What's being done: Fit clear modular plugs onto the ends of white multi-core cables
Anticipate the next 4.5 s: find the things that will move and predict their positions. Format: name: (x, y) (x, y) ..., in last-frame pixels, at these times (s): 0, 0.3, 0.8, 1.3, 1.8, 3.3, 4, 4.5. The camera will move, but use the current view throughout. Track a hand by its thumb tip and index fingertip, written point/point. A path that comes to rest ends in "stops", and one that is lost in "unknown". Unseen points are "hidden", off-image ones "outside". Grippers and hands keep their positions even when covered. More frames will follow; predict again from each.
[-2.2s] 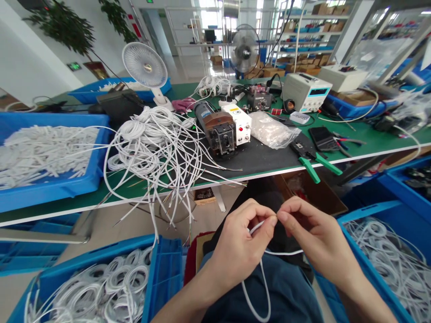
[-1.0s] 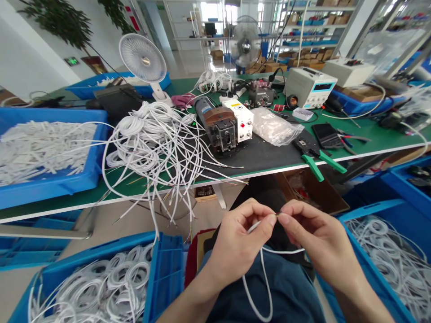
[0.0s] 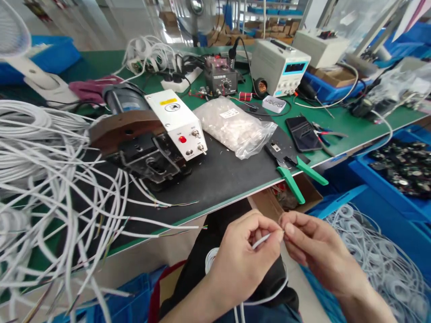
white multi-core cable: (269, 298) (272, 262) (270, 249) (265, 251) (254, 247) (267, 250) stops
green-handled crimping pliers: (290, 169) (290, 169) (290, 169) (290, 169) (290, 169) (304, 199) stops
left hand: (280, 231)/(280, 242) (285, 208)/(283, 216) (283, 202)/(283, 211) (287, 197)/(284, 204) (282, 192)/(279, 202) (298, 198)/(297, 205) stops
right hand: (281, 224)/(280, 236) (285, 206)/(287, 216) (283, 202)/(285, 210) (287, 194)/(289, 205) (283, 189)/(308, 163) (302, 219)/(301, 214) stops

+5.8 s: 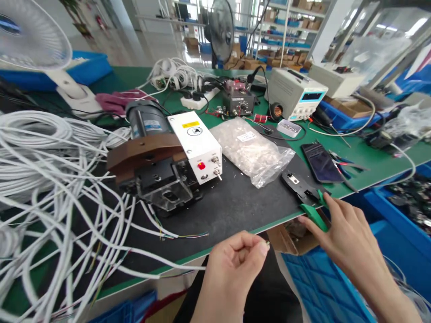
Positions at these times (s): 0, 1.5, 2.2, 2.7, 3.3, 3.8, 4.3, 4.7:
white multi-core cable: hidden outside (216, 298) (214, 299) outside outside outside outside
green-handled crimping pliers: (308, 199) (280, 218) stops
clear modular plug: hidden hidden (244, 268) (239, 268) (232, 287) (230, 300) (228, 303) (223, 300)
left hand: (271, 237)/(265, 257) (225, 258)/(228, 279) (237, 268)/(243, 288) (235, 271)/(240, 290) (228, 289)/(237, 295) (225, 314)/(228, 313) (227, 313)/(225, 308) (227, 311)/outside
right hand: (303, 217)/(326, 193) (268, 209)/(262, 204) (244, 261)/(239, 260) (245, 274)/(233, 256) (240, 295)/(235, 290) unknown

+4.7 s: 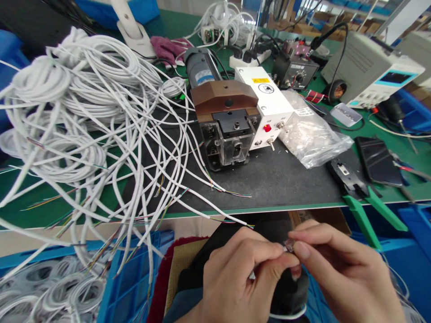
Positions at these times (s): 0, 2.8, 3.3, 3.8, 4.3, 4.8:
white multi-core cable: (283, 316) (247, 271) (246, 271) (243, 268) (238, 271) (237, 261)
clear modular plug: (288, 246) (255, 208) (255, 209) (269, 203) (245, 169) (233, 165)
left hand: (289, 255)/(287, 260) (251, 200)/(259, 205) (252, 201)/(259, 207) (241, 220)/(251, 216) (239, 229)/(249, 237) (241, 222)/(252, 230)

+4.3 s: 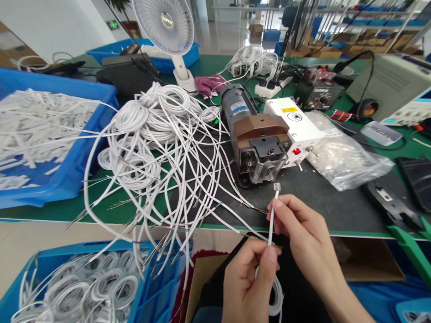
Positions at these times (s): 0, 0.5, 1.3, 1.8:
white multi-core cable: (275, 289) (273, 278) (275, 278) (276, 275)
clear modular plug: (277, 188) (264, 183) (264, 181) hidden
left hand: (274, 245)/(281, 256) (276, 239)/(284, 248) (275, 234)/(284, 242) (272, 228)/(283, 234)
right hand: (273, 201)/(271, 219) (265, 194)/(264, 209) (265, 193)/(264, 206) (261, 183)/(264, 197)

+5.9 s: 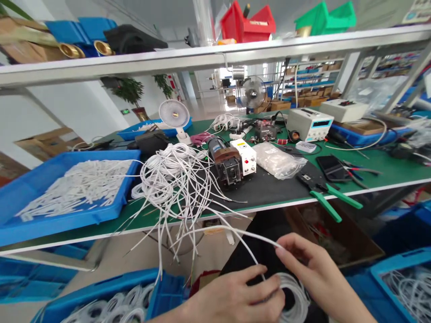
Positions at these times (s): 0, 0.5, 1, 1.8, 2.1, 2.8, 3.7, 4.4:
white multi-core cable: (291, 294) (279, 283) (264, 295) (284, 309) (283, 315) (277, 317) (274, 313) (276, 313)
left hand: (273, 310)/(281, 309) (262, 226)/(274, 224) (252, 223)/(259, 225) (276, 259)/(282, 259) (283, 263)/(287, 266) (277, 259)/(280, 261) (277, 258)/(278, 265) (281, 257)/(280, 267)

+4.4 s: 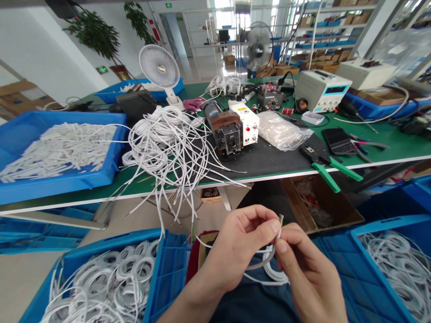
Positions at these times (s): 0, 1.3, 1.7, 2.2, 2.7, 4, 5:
left hand: (284, 222)/(281, 230) (280, 220)/(281, 230) (278, 220)/(279, 229) (275, 219)/(274, 230) (273, 219)/(274, 234) (275, 231)/(281, 230) (276, 235)/(285, 232)
right hand: (275, 242)/(274, 250) (272, 245)/(272, 254) (271, 244)/(270, 252) (274, 241)/(271, 243) (272, 239)/(271, 243) (284, 235)/(284, 230) (280, 233)/(281, 232)

